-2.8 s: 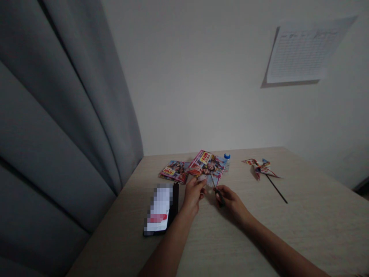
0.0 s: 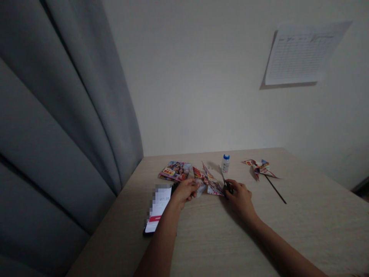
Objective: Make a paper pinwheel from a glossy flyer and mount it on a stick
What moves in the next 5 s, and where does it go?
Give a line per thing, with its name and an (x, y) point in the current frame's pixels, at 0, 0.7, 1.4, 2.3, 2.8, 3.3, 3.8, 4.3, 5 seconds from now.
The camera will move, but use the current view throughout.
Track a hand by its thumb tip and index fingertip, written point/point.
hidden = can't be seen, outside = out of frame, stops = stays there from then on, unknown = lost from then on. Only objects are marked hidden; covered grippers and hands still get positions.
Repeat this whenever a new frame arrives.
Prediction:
square glossy flyer with diagonal cuts: (208, 183) (208, 182) (210, 178) (209, 176) (210, 174) (208, 172) (195, 164) (194, 162) (191, 162)
black-handled scissors: (225, 182) (226, 185) (226, 185) (224, 187) (224, 185) (223, 184) (220, 188) (216, 189) (213, 191)
left hand: (204, 184)/(200, 185) (202, 184)/(199, 185) (207, 193)/(200, 192) (200, 178)/(196, 181) (214, 188)/(212, 189) (211, 187)/(210, 188) (201, 178)/(198, 181) (200, 176)/(197, 180) (198, 175)/(195, 178)
right hand: (227, 190)/(226, 181) (226, 191)/(224, 182) (228, 188)/(227, 180) (222, 192)/(222, 183) (222, 189)/(224, 181) (221, 188)/(221, 181) (219, 189)/(218, 187) (215, 193)/(214, 190) (214, 200)/(212, 197)

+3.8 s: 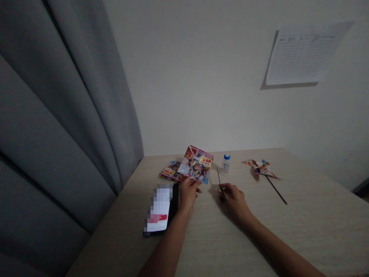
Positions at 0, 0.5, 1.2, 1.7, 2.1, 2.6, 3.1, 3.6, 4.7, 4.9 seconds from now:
black-handled scissors: (221, 189) (217, 189) (213, 192) stops
right hand: (220, 189)/(219, 188) (216, 194)/(215, 191) (214, 200)/(213, 198) stops

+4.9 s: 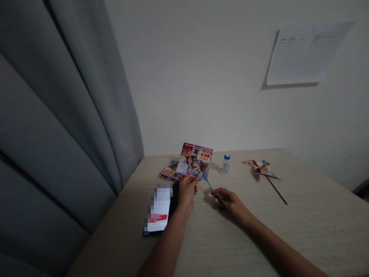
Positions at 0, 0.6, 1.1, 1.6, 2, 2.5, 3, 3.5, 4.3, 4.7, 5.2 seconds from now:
square glossy flyer with diagonal cuts: (195, 161) (194, 160) (198, 161) (198, 161) (198, 161) (200, 162) stops

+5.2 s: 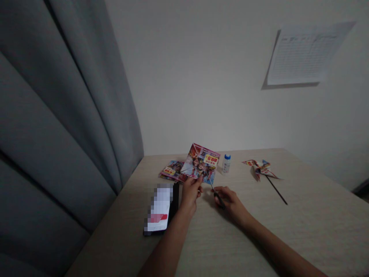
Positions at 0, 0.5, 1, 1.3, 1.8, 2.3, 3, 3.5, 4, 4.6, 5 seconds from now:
square glossy flyer with diagonal cuts: (201, 164) (201, 163) (203, 165) (203, 165) (203, 165) (204, 166) (204, 166) (204, 166) (204, 167) (204, 168) (197, 171)

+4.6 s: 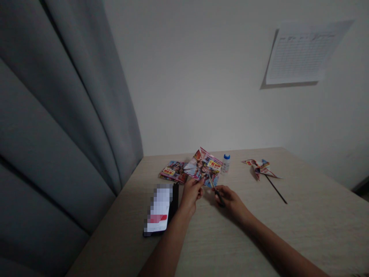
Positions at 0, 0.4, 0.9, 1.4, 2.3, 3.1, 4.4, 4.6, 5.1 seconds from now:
square glossy flyer with diagonal cuts: (204, 168) (197, 171) (199, 176) (207, 179) (209, 180) (211, 177) (211, 175) (208, 172) (196, 165)
black-handled scissors: (216, 190) (214, 193) (224, 188) (227, 181) (227, 185) (229, 184) (227, 187) (225, 184) (219, 189)
left hand: (207, 178)/(200, 185) (203, 175)/(197, 182) (203, 179)/(196, 183) (205, 188)/(200, 190) (199, 176)/(196, 181) (204, 189)/(201, 190) (212, 188)/(212, 186) (209, 185)/(209, 182) (201, 177)/(199, 178)
right hand: (214, 196)/(214, 192) (213, 199)/(212, 196) (223, 191)/(221, 184) (227, 187)/(226, 179) (228, 191)/(225, 181) (229, 189)/(227, 179) (224, 189)/(224, 180) (223, 187)/(224, 180) (217, 193)/(218, 194)

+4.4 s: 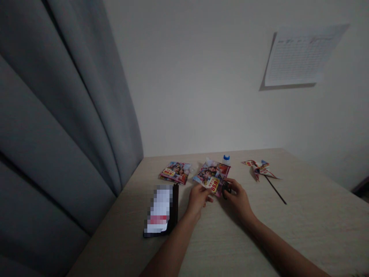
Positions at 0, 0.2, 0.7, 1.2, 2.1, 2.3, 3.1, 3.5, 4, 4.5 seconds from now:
square glossy flyer with diagonal cuts: (212, 176) (208, 172) (196, 166) (192, 166) (193, 164) stops
black-handled scissors: (227, 188) (226, 185) (219, 190) (216, 193) stops
left hand: (212, 189)/(212, 187) (209, 185)/(209, 183) (201, 178)/(200, 179) (199, 177)/(197, 178) (199, 177)/(197, 177) (199, 177)/(197, 177) (199, 177)/(197, 177) (199, 177)/(196, 177) (199, 177)/(196, 178) (202, 178)/(199, 179)
right hand: (224, 189)/(224, 181) (224, 188)/(224, 181) (217, 194)/(218, 195) (216, 198)/(218, 200) (215, 200)/(216, 199) stops

